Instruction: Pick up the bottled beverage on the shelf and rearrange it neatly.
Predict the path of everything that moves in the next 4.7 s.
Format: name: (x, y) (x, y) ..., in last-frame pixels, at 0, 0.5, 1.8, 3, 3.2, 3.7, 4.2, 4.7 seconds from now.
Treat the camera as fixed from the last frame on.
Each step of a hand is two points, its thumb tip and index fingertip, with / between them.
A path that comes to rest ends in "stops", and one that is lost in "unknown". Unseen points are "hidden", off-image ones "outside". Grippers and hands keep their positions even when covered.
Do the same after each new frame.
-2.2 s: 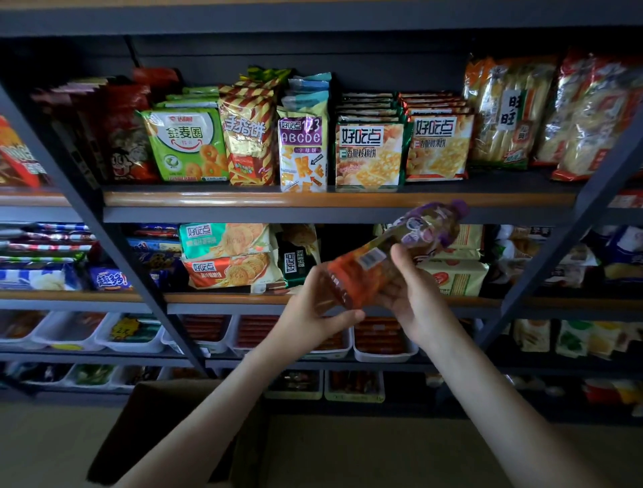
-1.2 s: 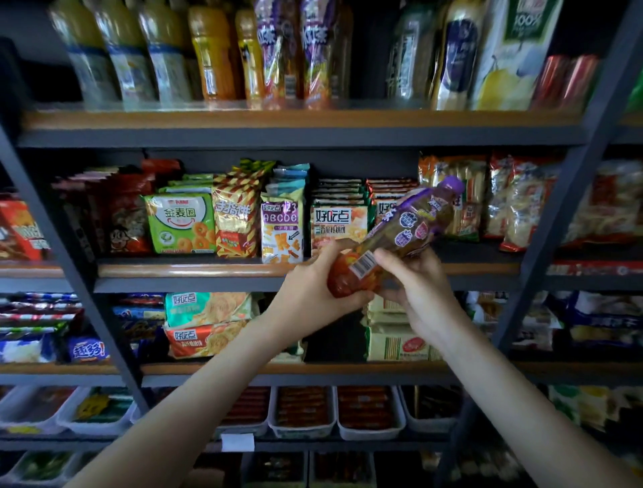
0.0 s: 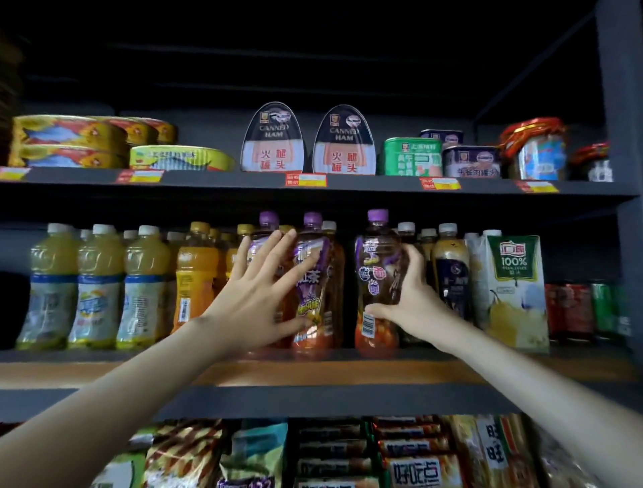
purple-capped iced tea bottle: (378, 285) (367, 289) (350, 285) hidden hidden hidden hidden hidden
purple-capped iced tea bottle: (313, 287) (313, 287) (308, 285) (361, 287) (360, 287) (357, 286) stops
purple-capped iced tea bottle: (266, 282) (266, 282) (266, 282) (266, 282) (266, 282) (265, 284) (336, 284) (375, 286)
left hand: (312, 318)/(313, 251) (312, 337)/(326, 268) (304, 308)/(302, 245) (298, 320)/(311, 277) (284, 315)/(298, 272) (285, 310)/(255, 231) (353, 315)/(322, 225) (343, 326)/(349, 249)
right hand: (365, 306)/(399, 241) (359, 333)/(354, 247) (305, 280)/(323, 231) (354, 324)/(361, 237) (357, 318)/(359, 238) (354, 310)/(355, 239) (328, 306)/(353, 225) (366, 325)/(377, 232)

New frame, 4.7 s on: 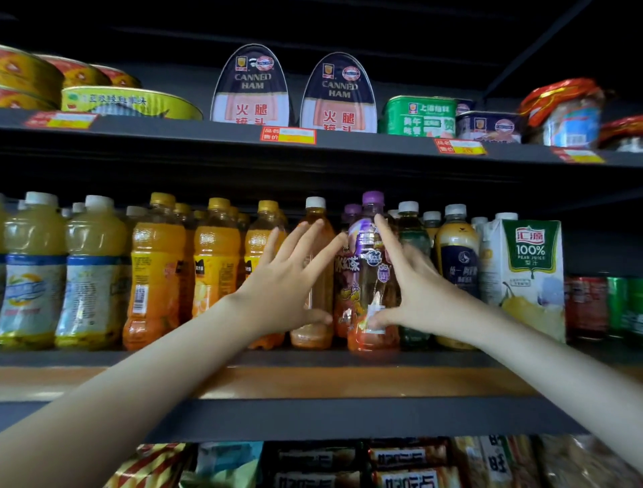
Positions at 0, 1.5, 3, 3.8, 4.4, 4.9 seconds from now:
purple-capped iced tea bottle: (373, 276) (356, 269) stops
white-capped orange jasmine tea bottle: (314, 276) (309, 276) (543, 398) hidden hidden hidden
left hand: (332, 322)/(343, 230) (269, 306)/(265, 227) outside/(354, 344) unknown
right hand: (359, 321)/(378, 210) (285, 263)/(294, 210) (467, 436)/(628, 262) unknown

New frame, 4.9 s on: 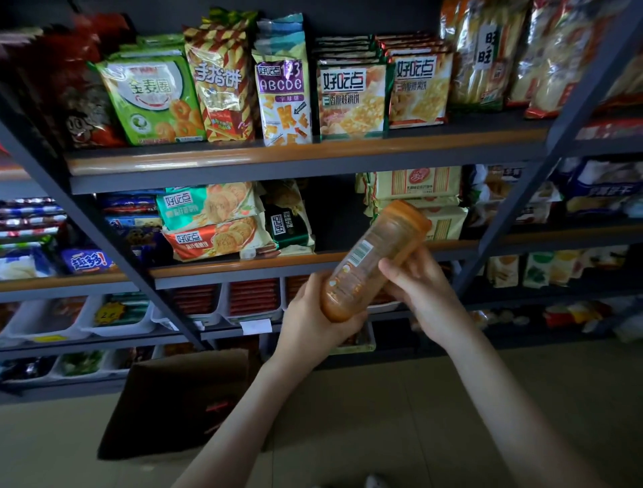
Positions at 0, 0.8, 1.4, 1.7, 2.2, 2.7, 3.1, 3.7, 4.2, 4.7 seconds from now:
white-capped orange jasmine tea bottle: (374, 262) (375, 227) (375, 204) (391, 66) outside outside outside stops
left hand: (365, 314)/(339, 274) (339, 263)/(335, 221) (361, 237)/(329, 174) (406, 99)/(354, 45) outside outside outside outside outside outside
right hand: (370, 266)/(381, 237) (362, 223)/(363, 218) (396, 171)/(367, 181) (372, 60)/(371, 38) outside outside outside outside outside outside

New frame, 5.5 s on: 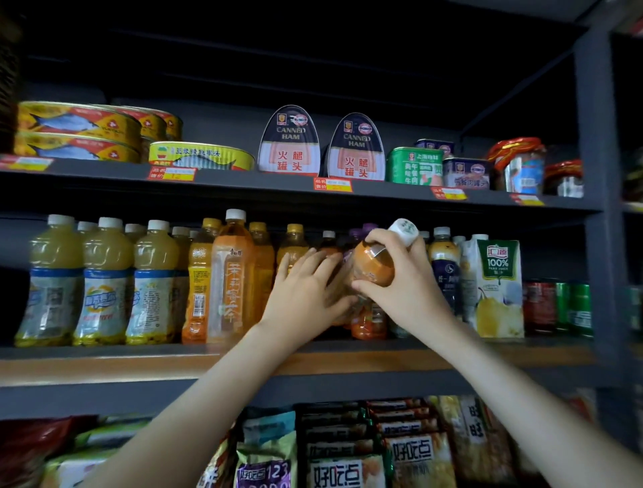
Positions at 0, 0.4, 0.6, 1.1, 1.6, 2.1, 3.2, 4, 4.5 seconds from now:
white-capped orange jasmine tea bottle: (370, 267) (543, 351) outside outside outside outside hidden hidden hidden
left hand: (355, 288)/(339, 242) (450, 370)/(404, 322) outside outside outside outside unknown
right hand: (353, 282)/(363, 236) (431, 359)/(474, 286) outside outside outside outside unknown

